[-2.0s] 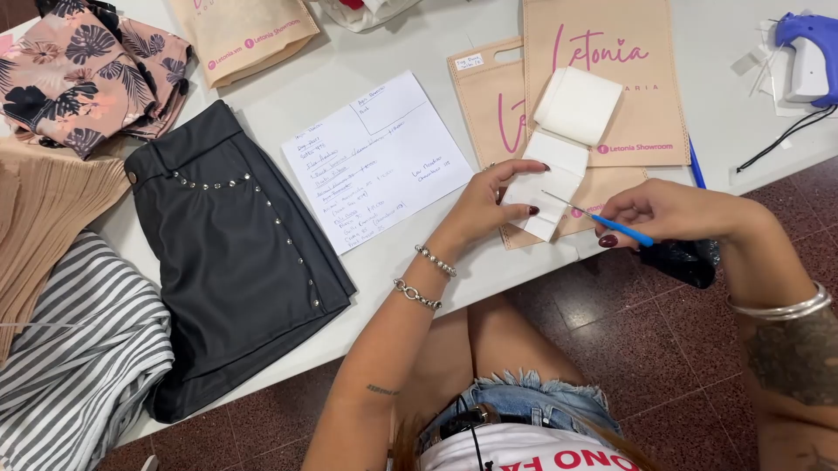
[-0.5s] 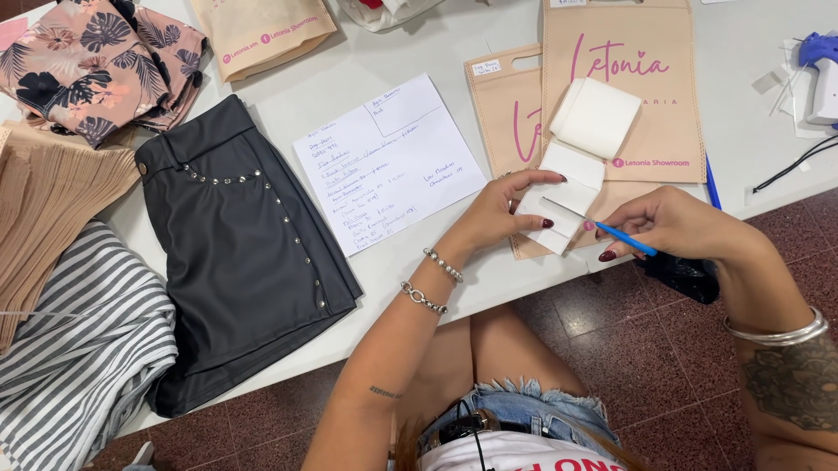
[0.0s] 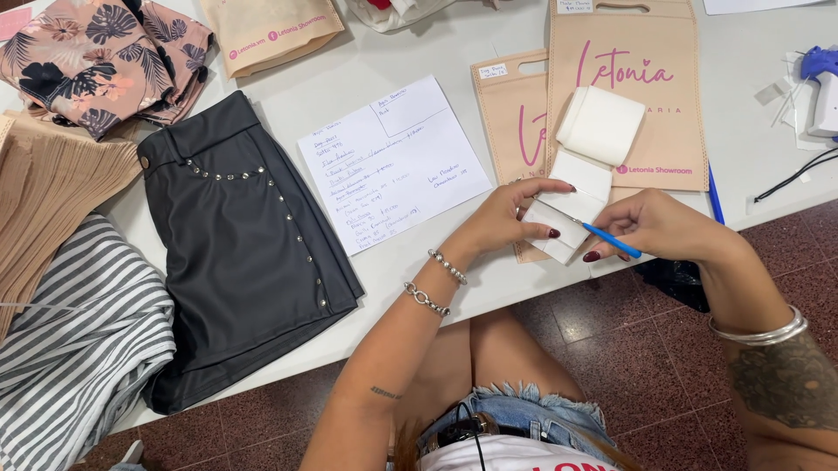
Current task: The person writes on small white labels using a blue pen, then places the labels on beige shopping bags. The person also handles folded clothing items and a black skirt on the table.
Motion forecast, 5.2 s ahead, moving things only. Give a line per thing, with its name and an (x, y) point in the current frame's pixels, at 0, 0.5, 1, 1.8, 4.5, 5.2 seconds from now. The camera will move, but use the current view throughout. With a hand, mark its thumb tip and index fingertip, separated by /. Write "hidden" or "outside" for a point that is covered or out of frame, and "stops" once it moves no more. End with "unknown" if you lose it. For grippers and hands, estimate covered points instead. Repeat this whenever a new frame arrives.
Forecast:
blue-handled scissors: (594, 230) (593, 236) (664, 270) (610, 236) (588, 217) (588, 217)
small white label piece: (555, 232) (556, 235) (556, 234) (458, 280) (446, 294) (461, 278)
left hand: (553, 234)/(570, 192) (552, 237)/(571, 191) (551, 234)/(567, 185) (451, 286)/(447, 250) (434, 316)/(433, 296) (464, 328)/(449, 294)
right hand: (594, 255)/(585, 244) (593, 261)/(591, 253) (666, 298)/(656, 280) (637, 241)/(633, 215) unknown

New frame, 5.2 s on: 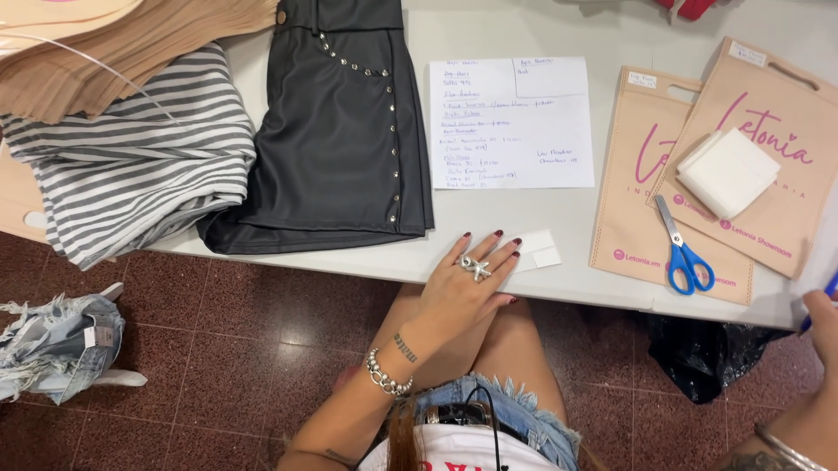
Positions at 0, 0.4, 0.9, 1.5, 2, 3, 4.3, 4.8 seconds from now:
blue pen: hidden (826, 267) (668, 262) (632, 246) (634, 250) (615, 276) (607, 287) (647, 288)

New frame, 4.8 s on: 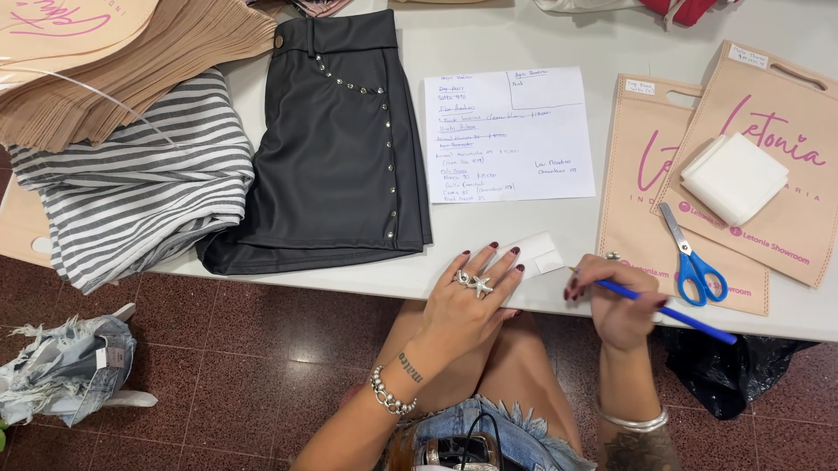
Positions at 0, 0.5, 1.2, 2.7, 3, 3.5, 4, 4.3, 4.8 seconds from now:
blue pen: (656, 306) (663, 306) (663, 268) (620, 295) (612, 295) (605, 297) (602, 297) (601, 297) (601, 288)
right hand: (678, 303)/(576, 291) (685, 296)/(588, 290) (583, 252)/(581, 246) (560, 272)/(566, 266) (554, 271)/(559, 264) (551, 269)/(555, 264) (550, 268)/(554, 262) (548, 268)/(554, 262) (555, 261)/(557, 254)

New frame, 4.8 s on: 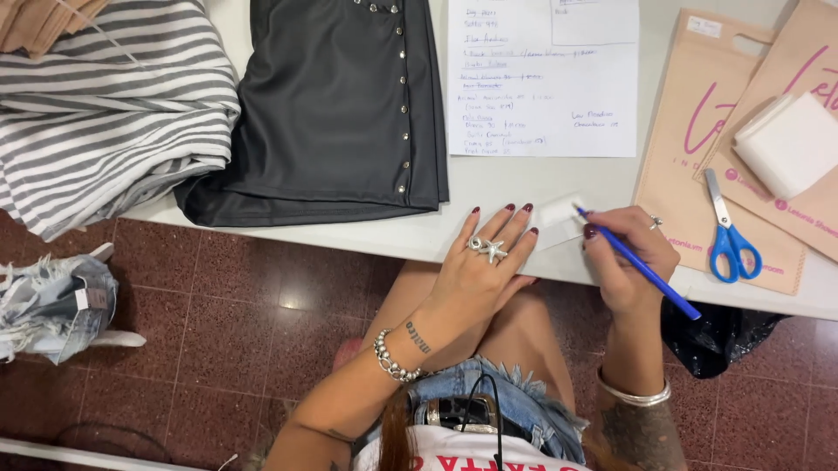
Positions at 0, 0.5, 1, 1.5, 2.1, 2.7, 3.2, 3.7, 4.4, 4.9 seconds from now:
blue pen: (638, 262) (568, 241) (615, 265) (606, 267) (604, 268) (588, 216) (516, 116) (573, 117) (521, 124) (595, 144)
left hand: (537, 277)/(537, 234) (518, 266)/(512, 223) (536, 282)/(537, 225) (535, 278)/(536, 224) (536, 278)/(535, 224) (540, 281)/(522, 205) (539, 289)/(513, 192) (540, 289)/(516, 182) stops
right hand: (588, 229)/(590, 221) (541, 215)/(544, 204) (565, 215)/(578, 213) (560, 219)/(568, 207) (554, 218)/(560, 209) (562, 180)/(565, 166) (484, 110)/(490, 106) (540, 108)/(546, 108) (493, 120)/(496, 113) (557, 130)/(565, 126)

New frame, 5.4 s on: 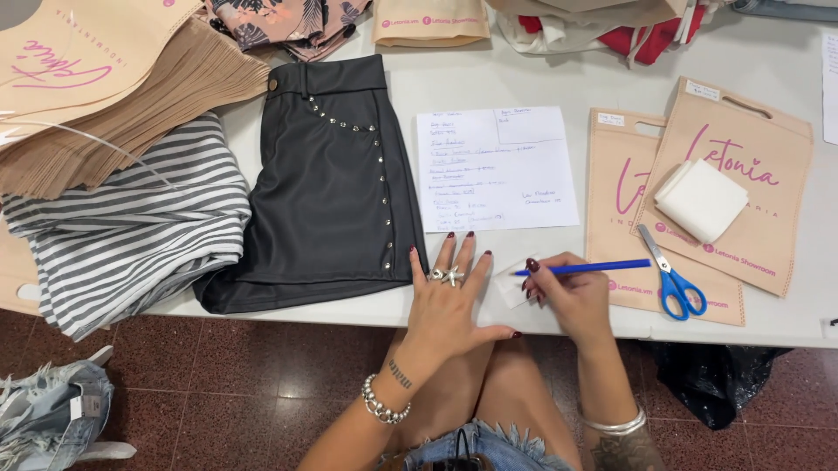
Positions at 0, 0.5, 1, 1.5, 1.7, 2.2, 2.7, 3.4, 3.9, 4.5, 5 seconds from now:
blue pen: (581, 268) (583, 284) stops
small white label piece: (513, 284) (522, 272) (517, 275) (515, 263) stops
left hand: (516, 339)/(488, 257) (516, 337)/(515, 295) (514, 344)/(521, 310) (518, 345)/(517, 298) stops

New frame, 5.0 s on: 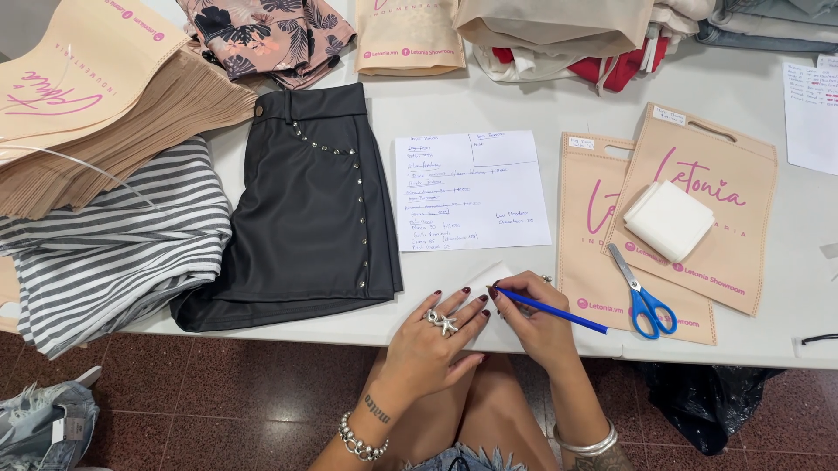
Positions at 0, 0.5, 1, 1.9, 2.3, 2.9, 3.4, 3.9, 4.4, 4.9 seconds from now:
blue pen: (547, 309) (547, 308) (547, 308) (547, 308) (547, 308) (547, 308) (552, 312) (549, 313) (553, 316) (582, 337)
right hand: (497, 296)/(497, 290) (497, 296)/(497, 290) (497, 296)/(497, 290) (497, 297)/(497, 291) (498, 297)/(498, 291) (498, 297)/(498, 291) (497, 295)/(496, 287) (491, 294)/(495, 287) (500, 292)/(511, 287) (526, 309)/(526, 306)

